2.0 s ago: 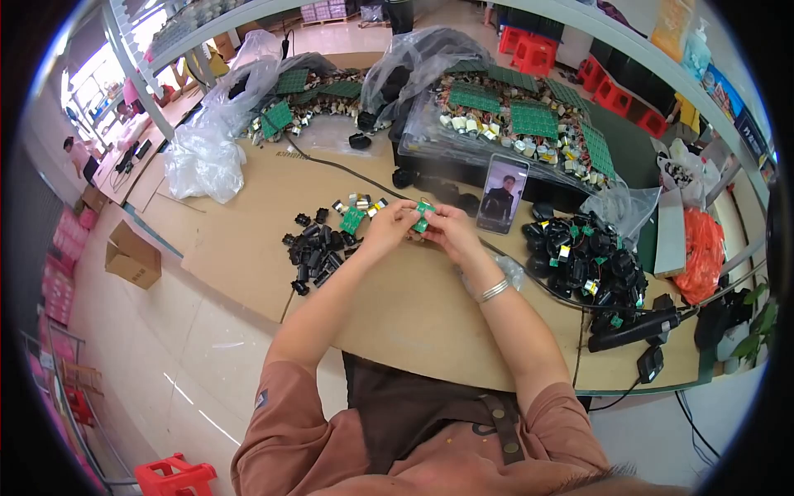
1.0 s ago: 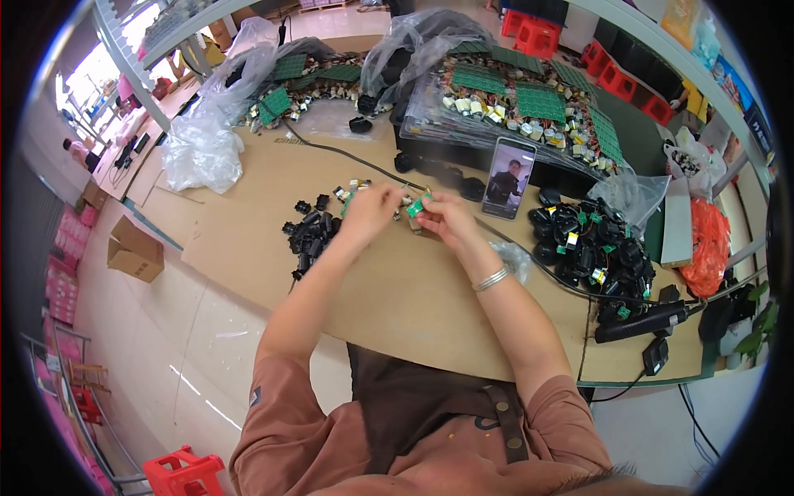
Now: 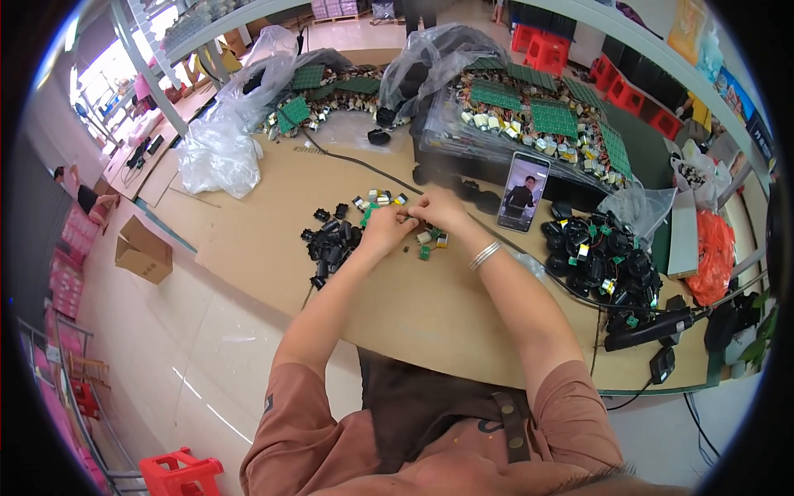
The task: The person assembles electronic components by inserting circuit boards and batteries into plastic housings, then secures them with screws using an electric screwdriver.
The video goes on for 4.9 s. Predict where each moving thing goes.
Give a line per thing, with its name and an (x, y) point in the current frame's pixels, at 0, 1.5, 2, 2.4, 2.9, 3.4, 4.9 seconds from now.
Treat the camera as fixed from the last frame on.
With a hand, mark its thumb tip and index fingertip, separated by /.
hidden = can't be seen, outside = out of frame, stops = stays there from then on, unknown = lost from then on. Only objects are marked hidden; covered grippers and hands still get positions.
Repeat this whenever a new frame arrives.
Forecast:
green circuit board with wired motor and battery: (429, 239) (502, 286) (578, 311) (578, 320) (532, 324) (520, 327) (523, 334)
green circuit board with wired motor and battery: (406, 217) hidden hidden (441, 196) stops
black oval plastic housing: hidden (458, 188) (463, 185) (502, 308) (491, 326) (491, 337) (494, 337)
left hand: (416, 224)/(408, 217) (461, 194)/(463, 190) (460, 194)/(461, 186) (479, 309)/(493, 297) (486, 341)/(485, 306) (487, 353)/(496, 320) (488, 356)/(491, 331)
right hand: (414, 207)/(419, 206) (522, 267)/(519, 247) (579, 310)/(582, 295) (584, 323)/(589, 310) (521, 334)/(522, 319) (502, 340)/(502, 330) (553, 344)/(551, 333)

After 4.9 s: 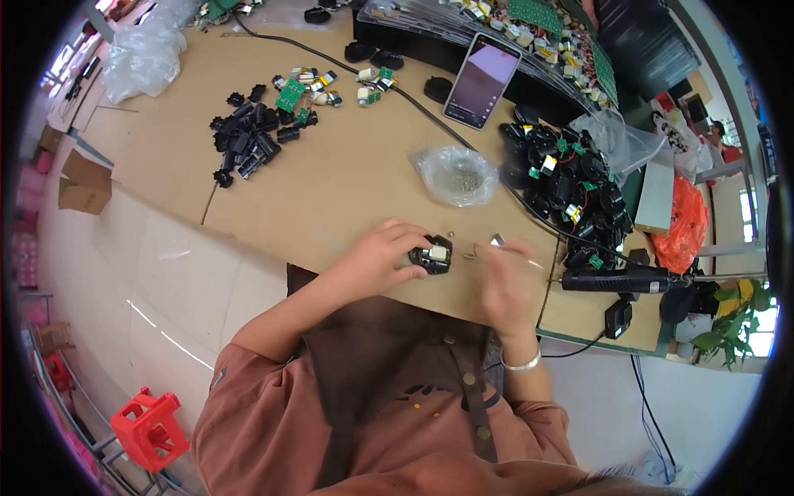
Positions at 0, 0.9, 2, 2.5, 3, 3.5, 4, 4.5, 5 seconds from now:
black electric screwdriver: (617, 283) (612, 277) (606, 274) (600, 267) (597, 268) (598, 271) (597, 268) (598, 297) (620, 267)
small black plastic motor cover: hidden (352, 176) (427, 270) (423, 286) (436, 258) (437, 257) (439, 253) (433, 258) (433, 258)
left hand: (423, 278)/(428, 247) (340, 186)/(345, 172) (421, 284)/(425, 258) (414, 298)/(419, 278) (434, 273)/(430, 247) (429, 268)/(429, 249) (430, 262)/(431, 249) (453, 187)/(455, 181) (461, 175)/(461, 170)
right hand: (504, 275)/(503, 261) (605, 270)/(614, 255) (590, 282)/(609, 227) (589, 274)/(603, 224) (582, 274)/(598, 225) (583, 278)/(597, 229) (583, 274)/(602, 227) (571, 305)/(610, 249) (622, 273)/(626, 214)

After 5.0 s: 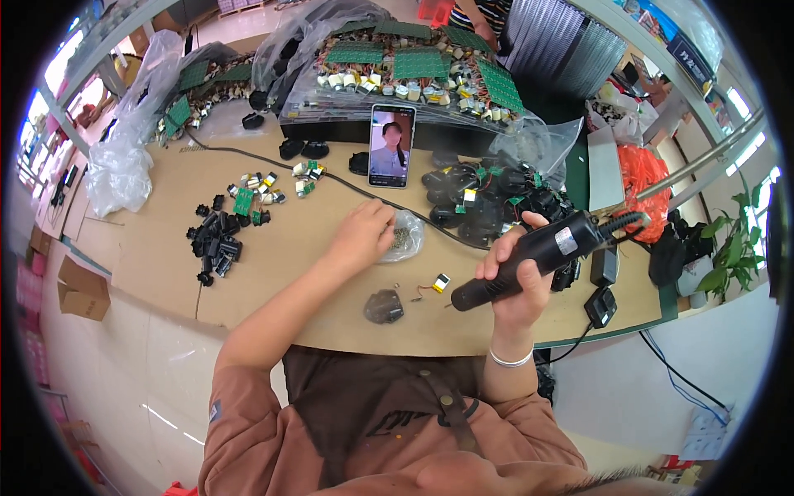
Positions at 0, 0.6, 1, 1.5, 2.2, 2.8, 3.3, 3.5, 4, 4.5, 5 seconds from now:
black electric screwdriver: (531, 262) (500, 319) (485, 308) (476, 302) (438, 271) (426, 271) (428, 269) (427, 269) (501, 270) (515, 278) (519, 288)
tiny silver screw: hidden (413, 300) (400, 298) (396, 298) hidden hidden hidden hidden hidden hidden hidden
left hand: (391, 232)/(390, 228) (400, 295)/(407, 292) (390, 294)/(398, 296) (385, 294)/(398, 297) (385, 322)/(385, 310) (384, 326)/(387, 311) (384, 326)/(387, 311) (384, 325)/(387, 310) (385, 307)/(384, 299) (394, 243)/(393, 238) (414, 282)/(414, 277)
right hand: (532, 266)/(528, 212) (537, 351)/(558, 266) (521, 338)/(541, 253) (504, 322)/(529, 244) (415, 283)/(438, 230) (405, 282)/(427, 239) (399, 278)/(423, 248) (394, 274)/(421, 249) (514, 263)/(532, 212) (517, 268)/(532, 228) (541, 289)/(555, 243)

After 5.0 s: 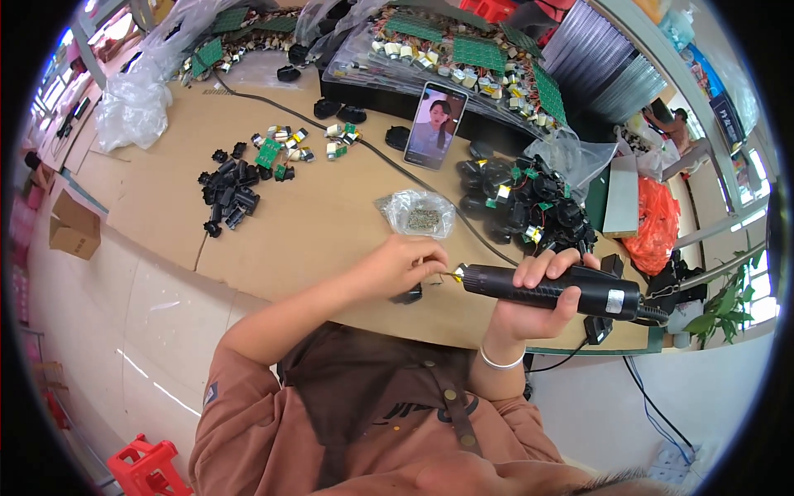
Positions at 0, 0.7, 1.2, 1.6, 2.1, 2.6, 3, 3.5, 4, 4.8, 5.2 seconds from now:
black electric screwdriver: (552, 289) (524, 294) (502, 290) (449, 287) (431, 278) (424, 277) (407, 281) (410, 282) (537, 311) (588, 335) (586, 320)
green circuit board with wired motor and battery: (439, 280) (439, 280) (439, 280) (439, 280) (439, 280) (439, 280) (439, 281) (439, 282) (439, 283) (618, 230) hidden
black oval plastic housing: (406, 291) (406, 291) (406, 291) (403, 284) (402, 283) (402, 283) (402, 283) (403, 282) (404, 287) (614, 210) hidden
small black plastic motor cover: hidden hidden hidden hidden hidden hidden hidden hidden (400, 286) (599, 201) hidden
tiny silver screw: (445, 273) (431, 280) (420, 279) hidden hidden hidden hidden hidden hidden hidden hidden
left hand: (440, 266)/(440, 261) (425, 281)/(425, 278) (407, 276)/(412, 266) (406, 308)/(404, 282) (403, 307)/(404, 284) (403, 308)/(404, 283) (403, 308)/(405, 284) (401, 310)/(404, 284) (403, 303)/(399, 281) (605, 221)/(608, 198) (572, 248)/(580, 226)
right hand: (575, 293)/(590, 253) (557, 297)/(576, 252) (535, 294)/(560, 247) (470, 298)/(506, 252) (458, 291)/(493, 245) (454, 289)/(483, 245) (436, 299)/(467, 259) (430, 293)/(462, 267) (529, 312)/(551, 253) (532, 331)/(550, 301) (560, 311)/(573, 284)

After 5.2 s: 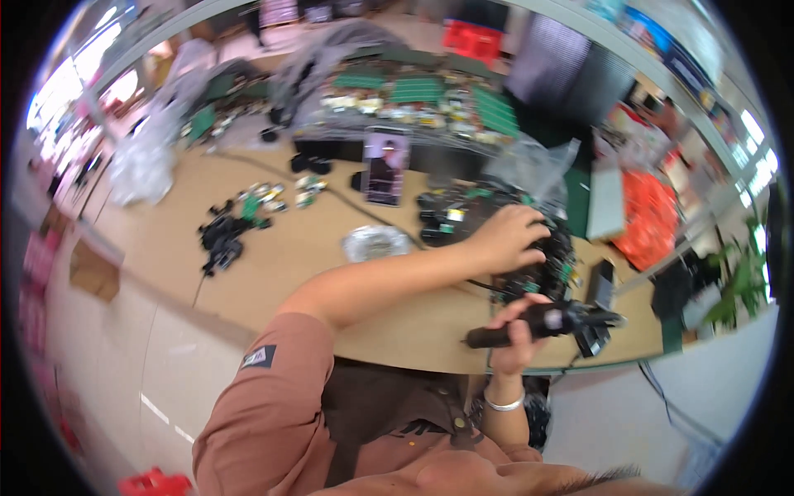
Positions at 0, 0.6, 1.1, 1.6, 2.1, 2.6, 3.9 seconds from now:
black electric screwdriver: (526, 325) (491, 295) (519, 302) (549, 288) stops
green circuit board with wired motor and battery: (310, 184) (310, 184) (310, 179) (319, 265) (390, 298) (391, 304) (392, 315)
green circuit board with wired motor and battery: (305, 198) (305, 198) (305, 198) (315, 236) (348, 254) (346, 273) (319, 272)
left hand: (535, 257)/(539, 233) (293, 203)/(293, 198) (302, 184)/(301, 173) (332, 285)/(331, 265) (334, 223)/(336, 217) (335, 277)/(341, 264) (332, 280)/(337, 275)
right hand: (516, 322)/(532, 293) (486, 286)/(502, 259) (509, 297)/(515, 290) (370, 314)/(370, 283) (406, 312)/(412, 296) (401, 310)/(406, 294) (404, 319)/(410, 305)

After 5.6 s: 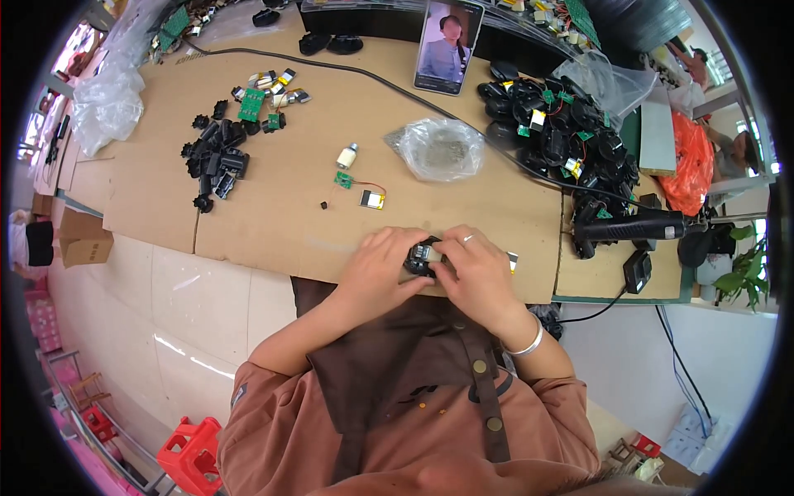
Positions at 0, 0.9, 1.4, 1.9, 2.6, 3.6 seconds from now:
black electric screwdriver: (629, 228) (629, 228) (628, 226) (625, 243) (613, 261) (612, 258)
black oval plastic housing: (424, 257) (423, 254) (424, 254) (424, 254) (424, 254) (438, 246)
small black plastic motor cover: (274, 123) (274, 123) (272, 126) (289, 196) (399, 251) (437, 244)
left hand: (424, 280)/(424, 238) (421, 279)/(417, 252) (269, 137)/(262, 125) (298, 207)/(278, 208) (391, 257)/(388, 234) (435, 238)/(435, 223)
right hand: (438, 267)/(445, 254) (460, 263)/(446, 241) (632, 230)/(649, 217) (630, 241)/(640, 222) (626, 274)/(639, 209) (629, 283)/(624, 201)

